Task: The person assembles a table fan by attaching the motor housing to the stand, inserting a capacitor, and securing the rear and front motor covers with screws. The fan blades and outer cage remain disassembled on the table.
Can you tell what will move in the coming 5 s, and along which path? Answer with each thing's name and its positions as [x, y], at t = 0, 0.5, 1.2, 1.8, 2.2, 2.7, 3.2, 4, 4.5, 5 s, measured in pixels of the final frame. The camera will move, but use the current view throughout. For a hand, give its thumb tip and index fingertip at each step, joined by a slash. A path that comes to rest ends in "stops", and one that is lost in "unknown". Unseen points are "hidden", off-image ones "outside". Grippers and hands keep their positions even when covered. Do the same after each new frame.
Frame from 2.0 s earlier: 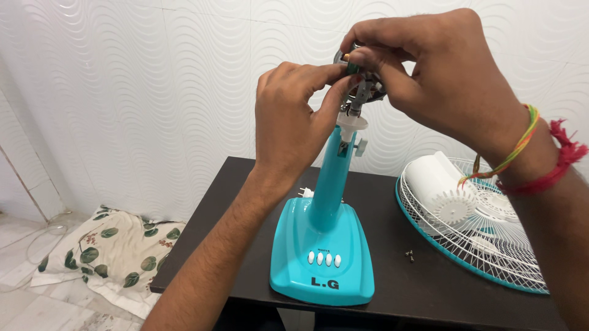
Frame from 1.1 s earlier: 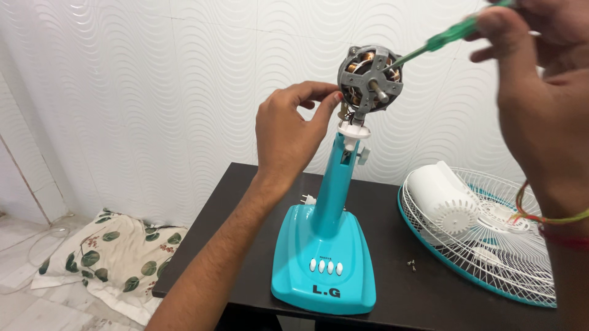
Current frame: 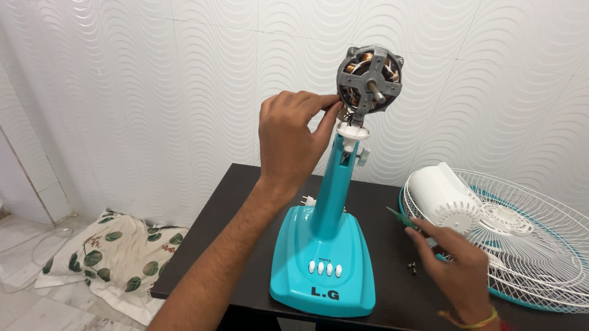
green screwdriver: [407, 222] [394, 232] [386, 250] [386, 241] [383, 235] [385, 249] stops
white cup-shaped rear motor cover: [445, 198] [445, 198] [445, 198] [445, 198] [445, 198] [445, 198] [440, 191] [452, 186] [497, 152] [551, 149]
left hand: [338, 106]/[336, 103] [335, 111]/[333, 102] [383, 264]/[393, 244] [385, 259]/[384, 253] [390, 250]/[389, 249] [437, 214]/[422, 185] [431, 210]/[422, 191] [431, 206]/[445, 182] [434, 186]/[465, 149] [498, 241]/[534, 137]
right hand: [411, 236]/[415, 218] [399, 247]/[402, 230] [391, 256]/[394, 246] [387, 261]/[384, 249] [389, 255]/[390, 250] [499, 199]/[502, 196] [441, 199]/[505, 188] [440, 218]/[483, 174] [474, 194]/[536, 132] outside/[569, 101]

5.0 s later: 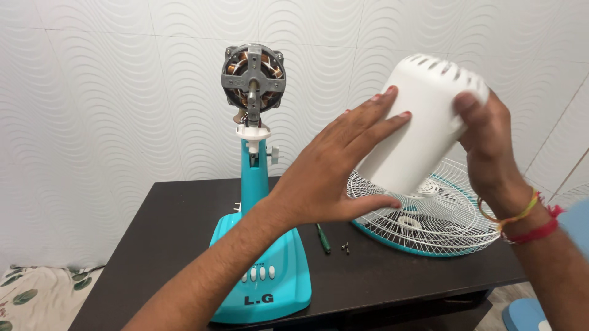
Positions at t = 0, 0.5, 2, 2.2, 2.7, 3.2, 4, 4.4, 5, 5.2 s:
white cup-shaped rear motor cover: [425, 124] [426, 116] outside outside [272, 11] [266, 18] [264, 28] [267, 38] [261, 45] [263, 44]
left hand: [399, 212]/[405, 116] [355, 147]/[381, 85] outside outside outside [221, 11]/outside [222, 28]/[229, 11] [227, 39]/[232, 21] [218, 49]/[227, 26] [220, 46]/[229, 22]
right hand: [467, 90]/[439, 80] [480, 53]/[412, 69] outside outside [315, 10]/[296, 15] [304, 17]/[288, 20] [302, 22]/[280, 31] [303, 32]/[279, 40] [297, 45]/[286, 33] [299, 41]/[283, 35]

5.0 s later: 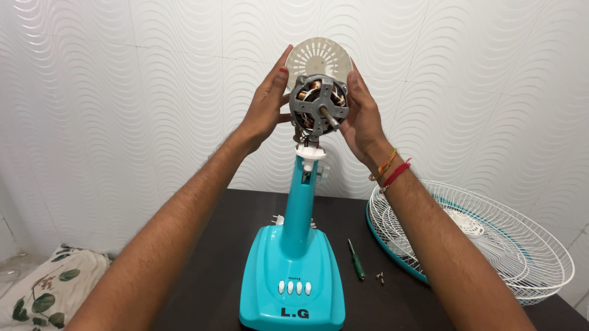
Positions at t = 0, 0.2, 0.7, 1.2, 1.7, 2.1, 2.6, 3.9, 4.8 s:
white cup-shaped rear motor cover: [318, 69] [320, 68] [314, 72] [319, 86] [319, 96] [321, 100] [323, 104] stops
left hand: [282, 71]/[289, 50] [284, 69]/[292, 46] [280, 72]/[285, 52] [283, 91]/[287, 68] [282, 98]/[289, 74] [280, 104]/[289, 79] [281, 112]/[290, 83] [295, 145]/[277, 94] [302, 149]/[281, 98]
right hand: [356, 72]/[342, 59] [356, 68]/[338, 61] [346, 70]/[339, 58] [355, 91]/[342, 77] [355, 101]/[341, 84] [364, 102]/[346, 90] [358, 115]/[352, 98] [321, 140]/[360, 85] [326, 138]/[349, 88]

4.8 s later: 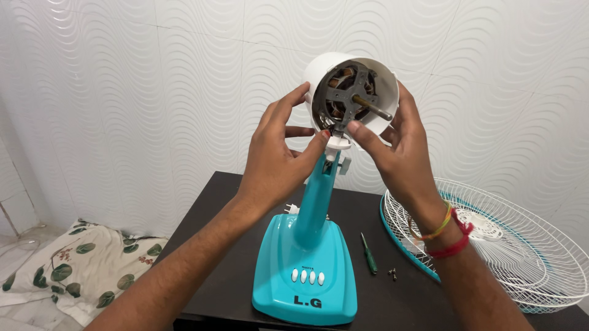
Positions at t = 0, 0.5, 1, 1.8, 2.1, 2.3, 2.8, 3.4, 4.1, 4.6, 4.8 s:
white cup-shaped rear motor cover: [352, 92] [355, 95] [358, 81] stops
white round slotted front motor cover: [480, 225] [480, 225] [480, 225] [480, 225] [480, 225] [480, 225] [489, 214] [506, 213] [443, 260] [421, 262] [404, 236]
left hand: [326, 136]/[307, 83] [321, 130]/[303, 90] [301, 123]/[289, 98] [416, 248]/[437, 237] [409, 259]/[435, 240] [408, 259]/[433, 240] [397, 258]/[420, 239] [395, 242]/[401, 215] [394, 251]/[390, 239] [390, 273]/[385, 226] [375, 257]/[362, 193]
right hand: [352, 127]/[379, 76] [370, 139]/[400, 87] [423, 160]/[455, 106] [523, 217]/[522, 214] [494, 227]/[493, 203] [472, 220]/[484, 185] [469, 224]/[483, 202] [473, 229]/[472, 182] [440, 305]/[393, 203] [430, 310]/[385, 202] [415, 292]/[422, 179]

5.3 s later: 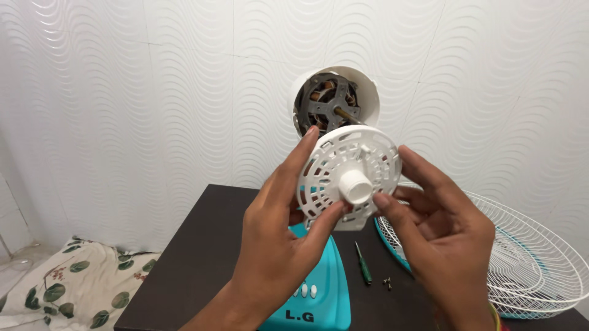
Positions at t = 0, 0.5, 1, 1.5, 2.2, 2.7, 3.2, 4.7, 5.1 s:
white cup-shaped rear motor cover: [336, 99] [336, 99] [336, 99] [336, 99] [336, 99] [336, 99] [340, 84] [341, 94] [331, 97]
white round slotted front motor cover: [350, 178] [365, 131] [355, 119] [346, 118] [348, 121] [345, 119] [346, 120] [339, 118] [337, 124]
left hand: [341, 209]/[308, 132] [359, 162]/[331, 89] [348, 149]/[322, 77] [342, 144]/[314, 74] [342, 147]/[316, 77] [344, 150]/[312, 79] [320, 133]/[317, 75] [282, 106]/[303, 74] [260, 112]/[279, 82]
right hand: [384, 203]/[406, 154] [387, 144]/[407, 102] [378, 131]/[398, 94] [366, 124]/[384, 91] [374, 119]/[383, 97] [376, 111]/[380, 96] [377, 111]/[378, 97] [375, 113]/[398, 88] [410, 117]/[424, 98]

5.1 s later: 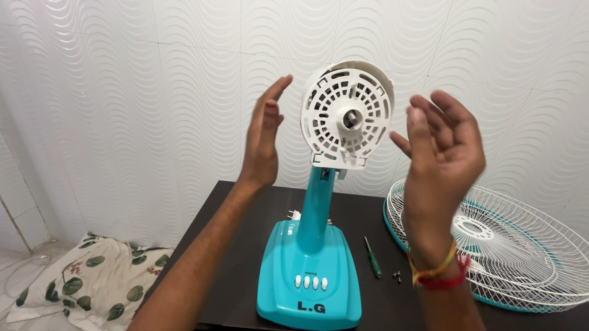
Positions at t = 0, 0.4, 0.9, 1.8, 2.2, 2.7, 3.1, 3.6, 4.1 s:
white round slotted front motor cover: [346, 117] [346, 117] [346, 117] [335, 123] [342, 126] [343, 119] [333, 117] [320, 122] [340, 111]
left hand: [268, 109]/[286, 77] [214, 143]/[231, 126] [286, 154]/[279, 132] [303, 139]/[285, 119] [313, 124]/[295, 106] [314, 125]/[296, 101] [304, 128]/[288, 99] [290, 121]/[279, 99] [302, 112]/[285, 97]
right hand: [418, 112]/[433, 93] [456, 189]/[472, 174] [389, 174]/[402, 156] [358, 147]/[386, 115] [369, 132]/[383, 114] [375, 126]/[384, 117] [372, 124]/[383, 117] [367, 136]/[381, 131] [385, 119]/[393, 107]

